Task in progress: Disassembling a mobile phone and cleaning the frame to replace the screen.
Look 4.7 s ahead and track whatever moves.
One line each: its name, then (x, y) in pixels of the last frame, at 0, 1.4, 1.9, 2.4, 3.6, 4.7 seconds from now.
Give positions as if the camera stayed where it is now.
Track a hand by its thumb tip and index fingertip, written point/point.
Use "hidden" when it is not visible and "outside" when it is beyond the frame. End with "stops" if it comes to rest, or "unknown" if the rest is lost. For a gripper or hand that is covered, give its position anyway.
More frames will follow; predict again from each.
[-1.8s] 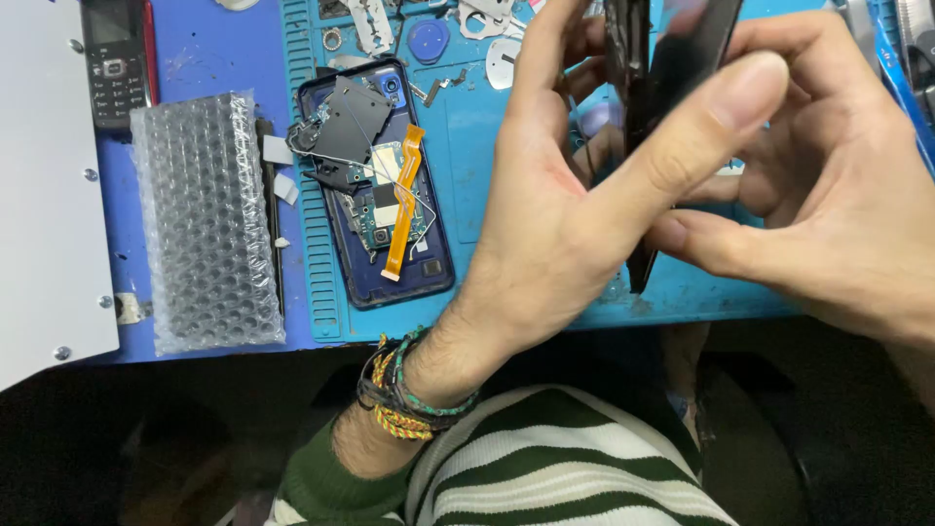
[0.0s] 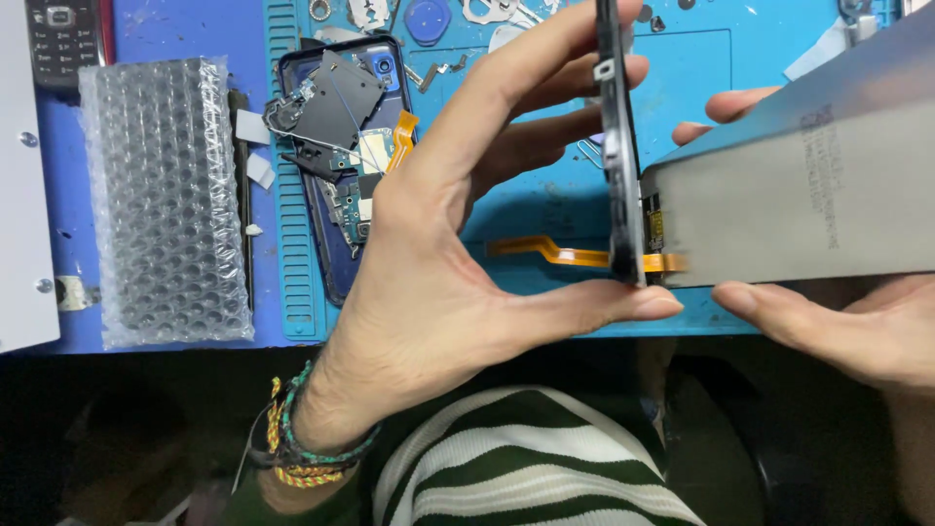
phone mid-frame with battery: (619, 131) (554, 167) (547, 184) (549, 218) (441, 109) (585, 173)
phone display panel with flex cable: (804, 183) (804, 148) (811, 149) (817, 183) (881, 301) (866, 290)
left hand: (670, 320)/(605, 19) (611, 298)/(490, 61) (612, 295)/(492, 75) (646, 281)/(524, 93) (277, 87)/outside (708, 264)/(676, 78)
right hand: (731, 289)/(757, 110) (684, 278)/(825, 131) (775, 222)/(792, 139) (775, 199)/(802, 98) outside (803, 305)/(920, 179)

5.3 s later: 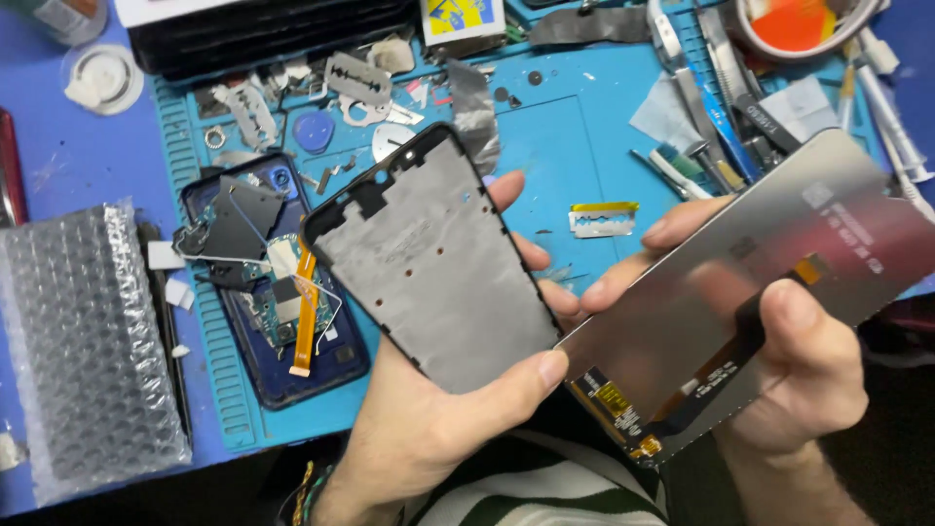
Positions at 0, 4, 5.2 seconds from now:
phone mid-frame with battery: (438, 281) (483, 351) (425, 479)
phone display panel with flex cable: (745, 292) (762, 336) (476, 236)
left hand: (555, 368)/(503, 187) (488, 448)/(473, 308) outside
right hand: (777, 298)/(659, 237) (713, 365)/(748, 317) (509, 235)/(476, 140)

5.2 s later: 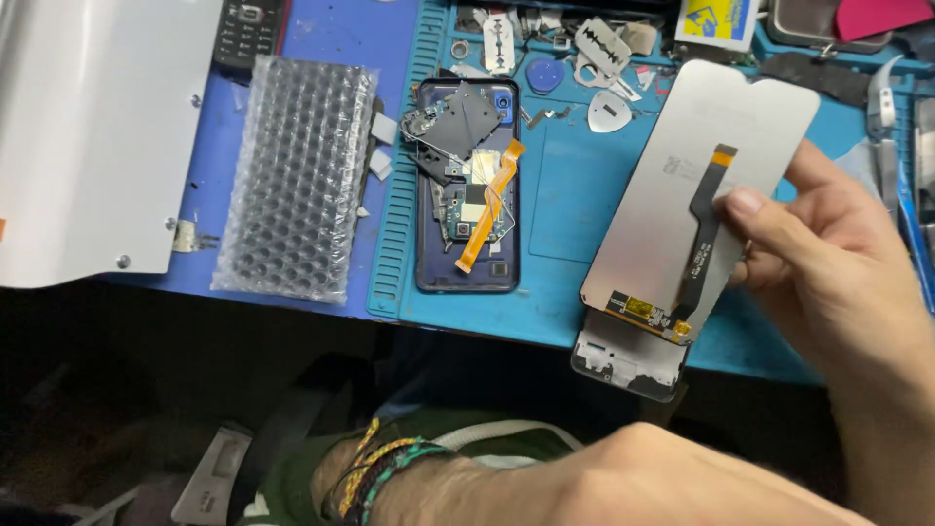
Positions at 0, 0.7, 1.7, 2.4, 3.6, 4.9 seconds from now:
phone mid-frame with battery: (631, 351) (631, 351) (631, 351) (631, 351) (631, 351) (661, 301)
phone display panel with flex cable: (695, 200) (690, 182) (605, 192) (568, 188) (477, 191) (493, 132)
left hand: outside/(708, 523) (531, 278)/(551, 264) (529, 258)/(537, 280) (498, 299)/(501, 291) (524, 404)/(527, 409) (638, 400)/(659, 401)
right hand: (746, 202)/(727, 128) (754, 170)/(709, 129) (665, 176)/(629, 138) (617, 181)/(598, 135) (544, 176)/(546, 99) (799, 346)/(811, 322)

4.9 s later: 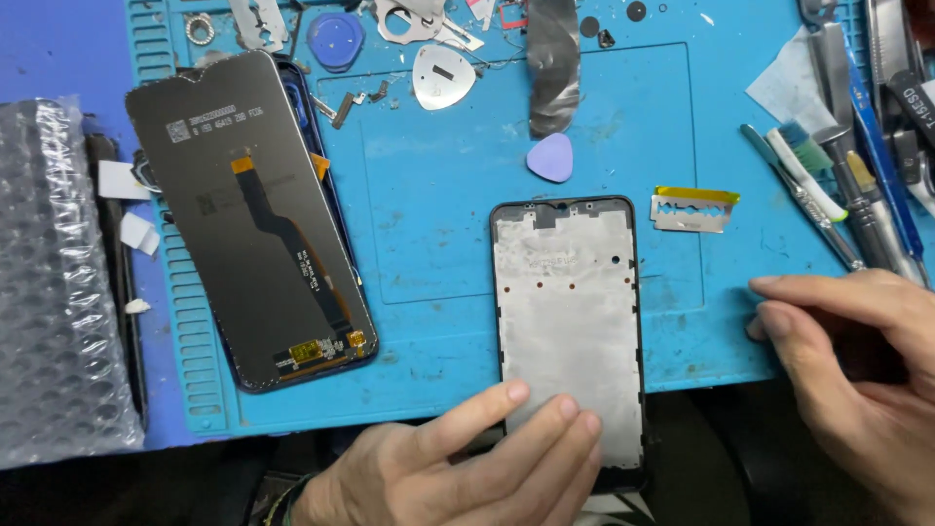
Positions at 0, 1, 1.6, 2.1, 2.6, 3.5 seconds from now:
phone mid-frame with battery: (567, 343) (337, 391) (341, 434) (29, 500) outside (298, 427)
left hand: (565, 457)/(590, 456) (167, 467)/(176, 340) (298, 446)/(323, 433) outside outside outside/(237, 476)
right hand: (764, 314)/(776, 283) (797, 341)/(811, 308) (587, 318)/(602, 313) (755, 156)/(766, 148) outside (752, 310)/(759, 295)

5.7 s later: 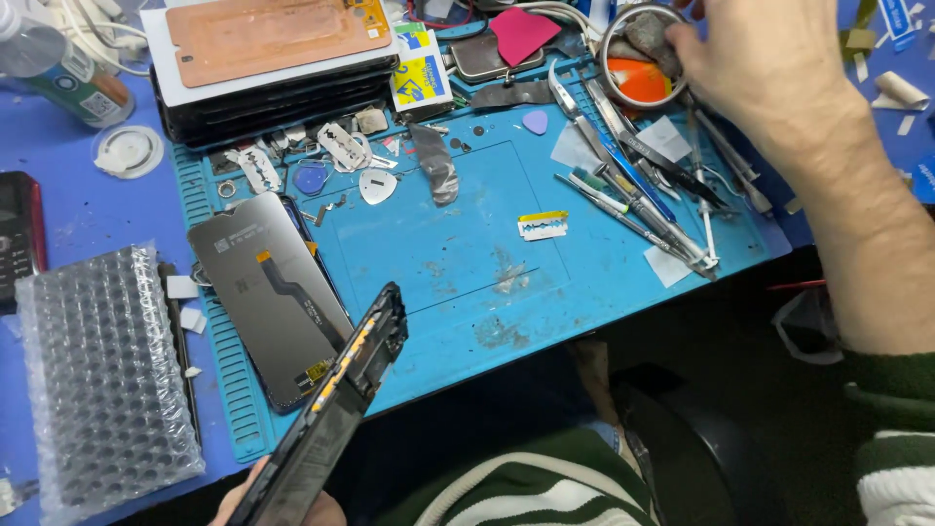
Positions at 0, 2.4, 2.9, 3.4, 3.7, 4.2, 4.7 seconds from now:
phone mid-frame with battery: (324, 416) hidden hidden (226, 467) (221, 490) (237, 502) (231, 477)
grey cleaning rag: (654, 39) (654, 39) (655, 19) (793, 208) (555, 297) (528, 285) (818, 459)

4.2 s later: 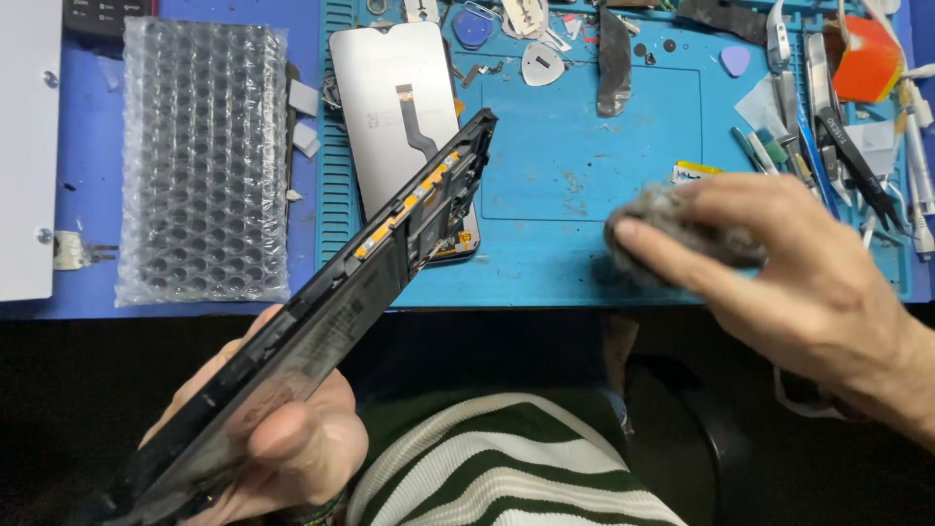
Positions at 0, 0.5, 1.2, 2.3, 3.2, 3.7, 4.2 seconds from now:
phone mid-frame with battery: (299, 336) (294, 309) (310, 306) (602, 279) (595, 275) stops
razor blade with yellow tape: (694, 174) (694, 174) (694, 174) (694, 174) (644, 107) (467, 25) (467, 25)
grey cleaning rag: (672, 237) (864, 507) (571, 141) (848, 99) hidden hidden outside
left hand: (302, 422)/(275, 353) (283, 397)/(175, 412) (294, 390)/(303, 347) (639, 344)/(674, 325) (618, 314)/(639, 288) (613, 321)/(642, 285) (619, 310)/(646, 278)
right hand: (674, 242)/(628, 223) (837, 450)/(801, 460) (644, 175)/(587, 150) (870, 131)/(886, 58) (662, 127)/(676, 77) (658, 20)/(704, 3) (915, 289)/outside

